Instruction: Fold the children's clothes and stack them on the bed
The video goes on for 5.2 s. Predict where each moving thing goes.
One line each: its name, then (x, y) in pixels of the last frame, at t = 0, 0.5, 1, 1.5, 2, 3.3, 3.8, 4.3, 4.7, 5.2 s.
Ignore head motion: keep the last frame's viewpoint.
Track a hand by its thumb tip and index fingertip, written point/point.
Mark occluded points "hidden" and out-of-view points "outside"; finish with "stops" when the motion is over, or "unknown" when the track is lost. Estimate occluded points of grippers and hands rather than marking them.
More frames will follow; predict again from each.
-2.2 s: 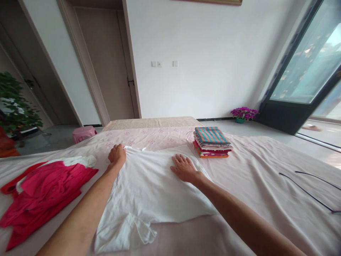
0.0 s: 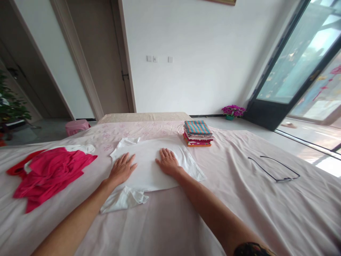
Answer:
white printed T-shirt: (150, 166) (154, 165) (154, 165) (154, 165) (153, 166) (152, 162) (152, 155) stops
left hand: (135, 165)/(134, 156) (122, 176)/(124, 165) (120, 182)/(125, 170) (117, 194)/(123, 178) (119, 202)/(118, 197) (113, 172)/(118, 167) (119, 153)/(121, 145) (116, 168)/(113, 158) (113, 165)/(116, 159) (120, 153)/(122, 150)
right hand: (156, 160)/(160, 151) (186, 157)/(189, 150) (180, 159)/(183, 150) (183, 163)/(183, 154) (187, 163)/(185, 157) (193, 174)/(189, 172) (179, 148)/(179, 148) (186, 153)/(184, 147) stops

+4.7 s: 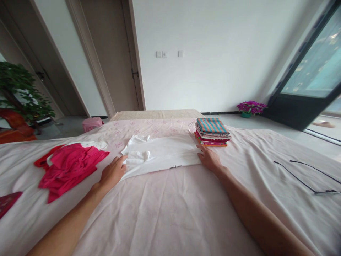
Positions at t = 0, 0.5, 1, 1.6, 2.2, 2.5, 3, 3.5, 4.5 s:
left hand: (125, 163)/(127, 156) (131, 151)/(133, 148) (135, 154)/(138, 146) (143, 162)/(146, 154) (131, 165)/(134, 159) (130, 161)/(136, 158) (150, 152)/(149, 153) (144, 155)/(143, 150) (121, 165)/(117, 170)
right hand: (200, 154)/(197, 146) (199, 153)/(197, 147) (201, 152)/(199, 146) (194, 151)/(192, 145) (188, 160)/(185, 151) stops

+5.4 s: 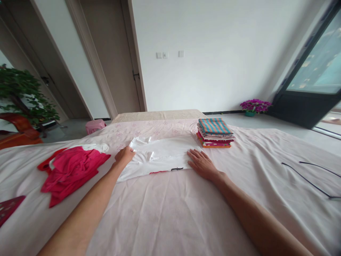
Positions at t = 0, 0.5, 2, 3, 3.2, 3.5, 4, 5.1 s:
left hand: (135, 151)/(132, 151) (134, 149)/(134, 146) (144, 156)/(141, 151) (145, 159)/(147, 151) (144, 169)/(145, 158) (147, 163)/(146, 155) (149, 154)/(150, 149) (133, 151)/(133, 148)
right hand: (189, 162)/(187, 153) (189, 162)/(188, 153) (189, 162)/(188, 153) (189, 162)/(188, 152) (188, 163)/(185, 153) (194, 161)/(193, 152) (187, 159)/(184, 154) (189, 141)/(187, 140)

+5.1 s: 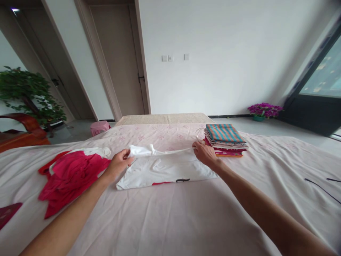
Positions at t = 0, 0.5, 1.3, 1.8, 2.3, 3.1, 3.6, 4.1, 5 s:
left hand: (136, 158)/(135, 155) (137, 178)/(139, 172) (132, 173)/(135, 174) (122, 177)/(130, 171) (124, 171)/(130, 169) (128, 159)/(132, 154) (121, 174)/(127, 174) (128, 178)/(132, 176) (149, 169)/(146, 159)
right hand: (196, 148)/(193, 147) (202, 156)/(199, 156) (206, 163)/(198, 161) (159, 176)/(150, 174) (159, 170)/(152, 171) (157, 162)/(149, 159) (154, 173)/(148, 173) (149, 175)/(147, 175) (188, 164)/(189, 154)

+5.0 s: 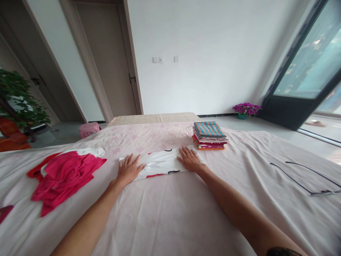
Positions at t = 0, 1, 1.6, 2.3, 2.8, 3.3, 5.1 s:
white printed T-shirt: (161, 162) (163, 163) (162, 162) (162, 162) (161, 163) (160, 163) (149, 165)
left hand: (143, 165)/(140, 156) (156, 168)/(161, 161) (155, 166)/(157, 154) (142, 173)/(140, 162) (144, 176)/(145, 165) (146, 178)/(150, 168) (148, 179)/(152, 173)
right hand: (178, 158)/(180, 150) (176, 162)/(170, 159) (166, 159)/(167, 151) (190, 156)/(192, 150) (193, 154)/(198, 151) (183, 151)/(183, 149) unknown

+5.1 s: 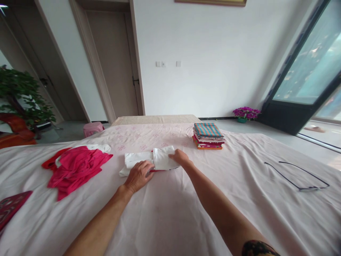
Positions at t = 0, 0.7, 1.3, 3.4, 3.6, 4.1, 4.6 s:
white printed T-shirt: (153, 159) (169, 158) (160, 156) (154, 157) (154, 158) stops
left hand: (152, 172)/(155, 167) (151, 166)/(155, 162) (165, 168)/(170, 163) (148, 150)/(146, 147) (145, 152)/(142, 145) (157, 158)/(155, 152) (153, 160)/(152, 152)

